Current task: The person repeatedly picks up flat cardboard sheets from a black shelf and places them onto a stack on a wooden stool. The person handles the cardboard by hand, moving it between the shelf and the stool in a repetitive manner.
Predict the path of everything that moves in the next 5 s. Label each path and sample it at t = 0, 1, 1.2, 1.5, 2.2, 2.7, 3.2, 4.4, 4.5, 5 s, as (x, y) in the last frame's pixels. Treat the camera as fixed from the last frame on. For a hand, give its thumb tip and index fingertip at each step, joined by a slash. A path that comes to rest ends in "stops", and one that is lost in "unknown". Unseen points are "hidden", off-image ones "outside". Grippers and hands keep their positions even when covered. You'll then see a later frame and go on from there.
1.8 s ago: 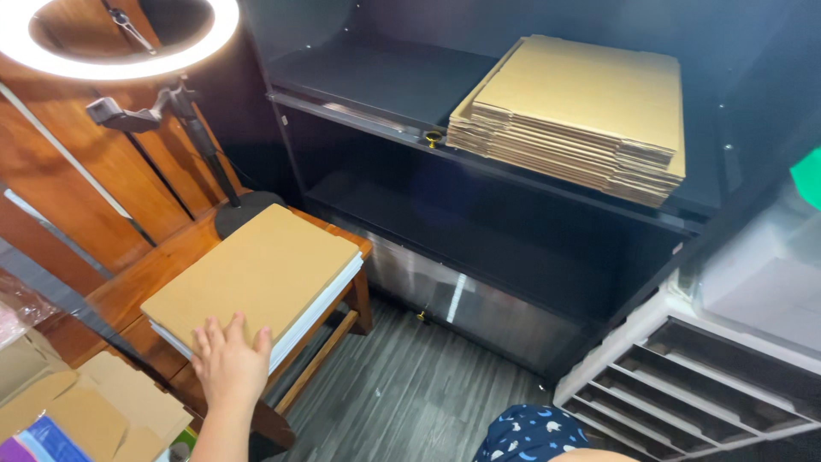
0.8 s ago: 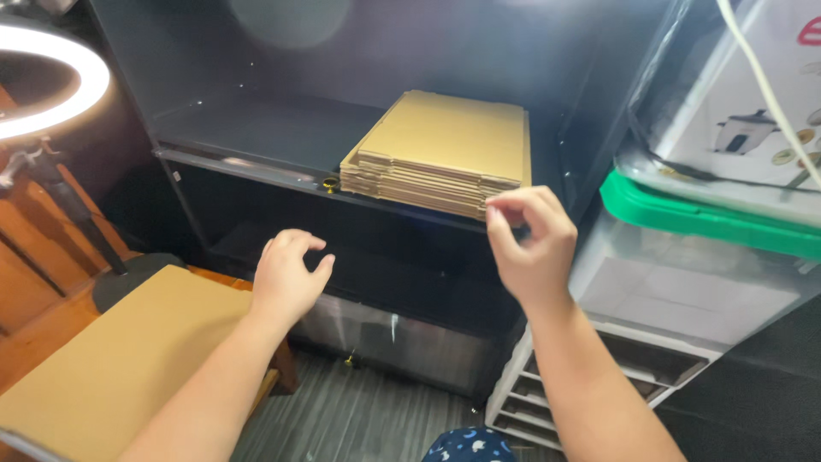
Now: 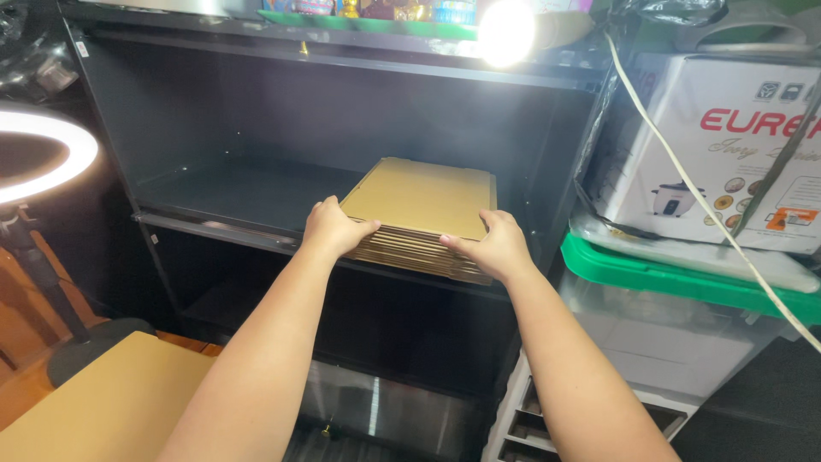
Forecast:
flat brown cardboard sheet: (421, 196) (421, 200) (420, 207) (412, 221) (385, 238) (354, 247) (353, 252) (208, 299) (179, 310) (63, 376)
left hand: (377, 224)/(334, 203) (381, 241)/(339, 211) (351, 255)/(331, 221) (331, 271)/(318, 234) (293, 267)/(255, 243) (303, 265)/(242, 249) (279, 270)/(232, 243) (88, 353)/(33, 314) (41, 373)/outside outside
right hand: (445, 239)/(481, 213) (444, 243)/(470, 215) (446, 252)/(473, 224) (472, 270)/(481, 236) (433, 279)/(428, 278) (347, 307)/(352, 302) (474, 238)/(492, 227) (358, 269)/(365, 256) (340, 276)/(342, 261) (252, 313)/(264, 299)

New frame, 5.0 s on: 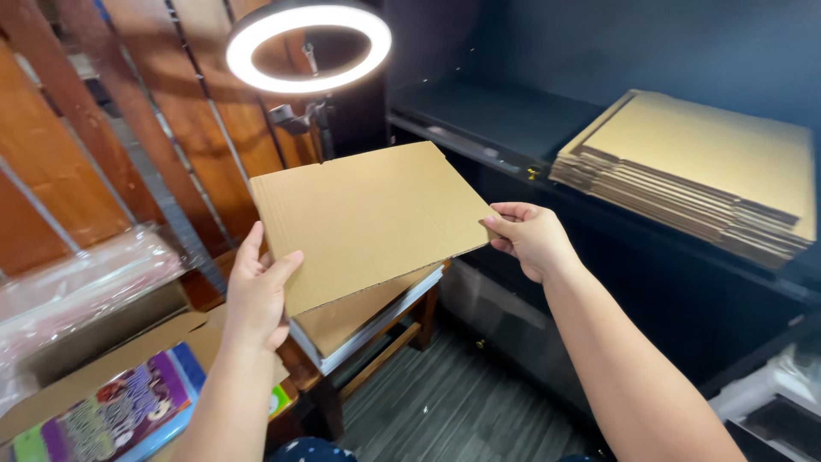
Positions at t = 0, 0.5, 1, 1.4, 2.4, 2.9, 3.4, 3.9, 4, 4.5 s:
flat brown cardboard sheet: (366, 221) (342, 244) (341, 257) (347, 263) (349, 267) stops
left hand: (300, 254)/(260, 227) (272, 281)/(255, 271) (297, 305)/(275, 291) (317, 315)/(292, 300) (313, 318)/(289, 303) (314, 320)/(302, 303) (314, 321)/(313, 303) (314, 321)/(314, 302) (314, 321)/(313, 303) (319, 322)/(304, 306)
right hand: (485, 217)/(492, 208) (448, 234)/(451, 226) (433, 254)/(432, 245) (430, 262)/(429, 249) (430, 281)/(429, 253) (430, 290)/(430, 254) (427, 299)/(430, 255) (428, 300)/(431, 256) (428, 300)/(431, 257) (449, 286)/(457, 251)

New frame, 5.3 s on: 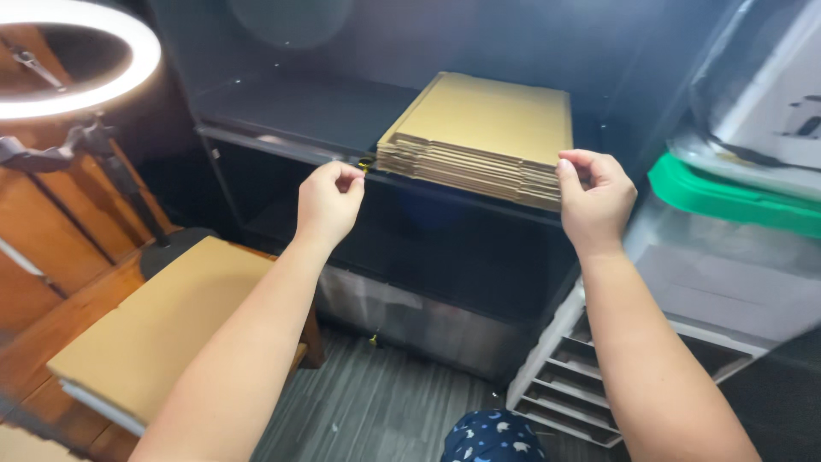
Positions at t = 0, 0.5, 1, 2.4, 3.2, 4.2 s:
flat brown cardboard sheet: (488, 115) (484, 119) (486, 118) (452, 156) (430, 160) (397, 168)
left hand: (358, 183)/(362, 178) (421, 154)/(394, 125) (423, 152)/(399, 124) (389, 178)/(330, 169) (357, 194)/(309, 167) (301, 211)/(275, 176)
right hand: (564, 163)/(563, 153) (538, 175)/(565, 151) (548, 162)/(562, 149) (528, 198)/(530, 206) (547, 180)/(569, 158) (515, 195)/(522, 176)

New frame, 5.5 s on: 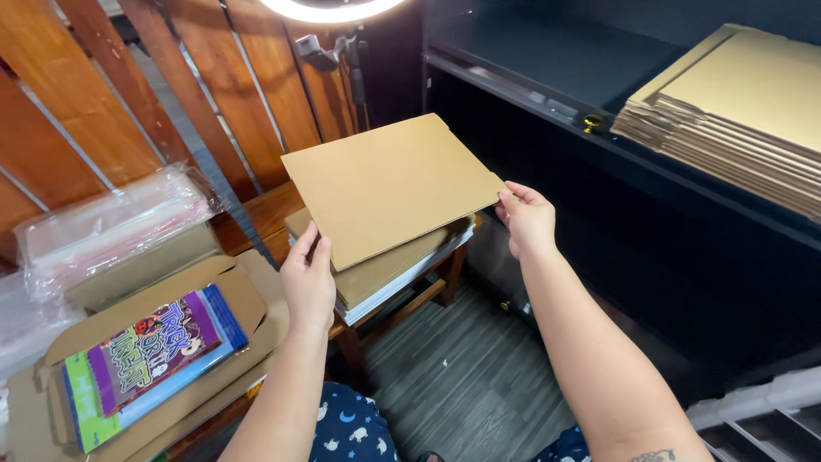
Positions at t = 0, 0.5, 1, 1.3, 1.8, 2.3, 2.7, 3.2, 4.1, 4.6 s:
flat brown cardboard sheet: (389, 186) (374, 207) (374, 213) (376, 212) (379, 213) (381, 215) (404, 224) stops
flat brown cardboard sheet: (757, 87) (757, 87) (757, 87) (757, 87) (757, 87) (757, 87) (757, 87) (757, 87) (799, 96) (800, 93)
left hand: (324, 241)/(311, 223) (332, 274)/(315, 261) (335, 282)/(318, 270) (335, 283)/(318, 271) (334, 285)/(317, 272) (334, 289)/(315, 275) (355, 263)/(328, 242) (478, 195)/(473, 174) (731, 109)/(674, 66) (725, 132)/(671, 77)
right hand: (501, 190)/(505, 183) (467, 205)/(470, 197) (476, 216)/(468, 205) (476, 218)/(468, 205) (473, 225)/(469, 208) (475, 227)/(479, 208) (522, 216)/(516, 203) outside/(820, 154) outside outside

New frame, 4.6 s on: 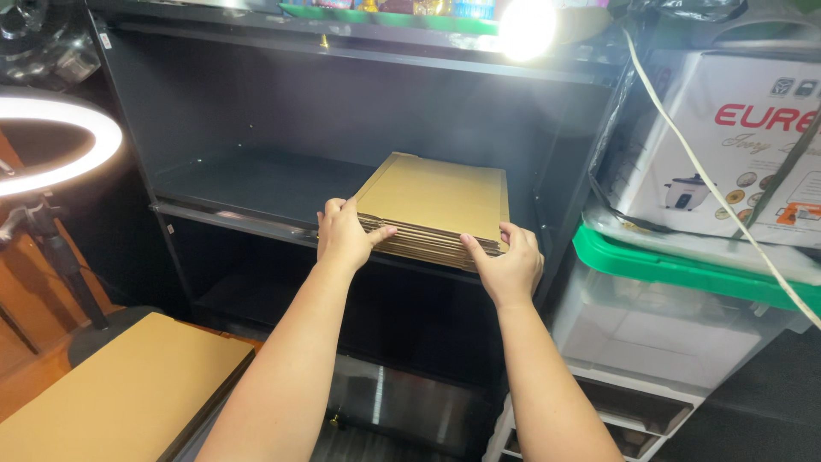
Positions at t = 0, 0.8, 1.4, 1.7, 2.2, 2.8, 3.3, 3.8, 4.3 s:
flat brown cardboard sheet: (436, 194) (433, 202) (410, 218) (400, 222) (399, 228) (408, 233) (394, 236) (273, 270) (136, 360)
left hand: (395, 231)/(353, 200) (376, 240)/(347, 214) (351, 251)/(299, 241) (379, 258)/(320, 241) (352, 262)/(312, 242) (299, 251)/(301, 230) (285, 253)/(286, 241) (137, 326)/(137, 306) outside
right hand: (465, 239)/(501, 226) (470, 254)/(501, 233) (472, 265)/(476, 264) (435, 271)/(438, 272) (503, 246)/(511, 238) (527, 250)/(519, 247) (517, 253)/(513, 258) (410, 270)/(411, 265) (294, 308)/(291, 300)

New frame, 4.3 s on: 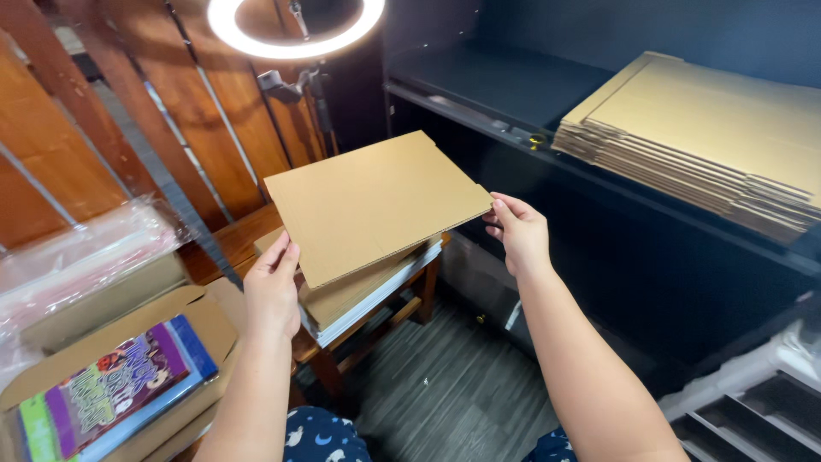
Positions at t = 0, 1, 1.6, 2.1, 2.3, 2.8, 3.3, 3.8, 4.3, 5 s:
flat brown cardboard sheet: (376, 205) (342, 233) (344, 235) (345, 235) (345, 235) (360, 234) stops
flat brown cardboard sheet: (712, 126) (712, 126) (712, 126) (712, 126) (712, 126) (712, 126) (712, 126) (712, 126) (713, 110) (714, 108)
left hand: (294, 244)/(284, 232) (298, 294)/(280, 279) (298, 298)/(282, 286) (299, 299)/(283, 288) (299, 300)/(282, 288) (307, 289)/(274, 273) (415, 246)/(406, 229) (558, 180)/(561, 167) (635, 138)/(599, 104) (622, 142)/(589, 112)
right hand: (495, 202)/(493, 194) (440, 237)/(434, 219) (435, 241)/(432, 221) (434, 245)/(433, 223) (434, 247)/(434, 224) (462, 248)/(468, 226) (621, 211)/(619, 201) (779, 187)/(810, 168) (748, 181)/(810, 175) (757, 178)/(811, 178)

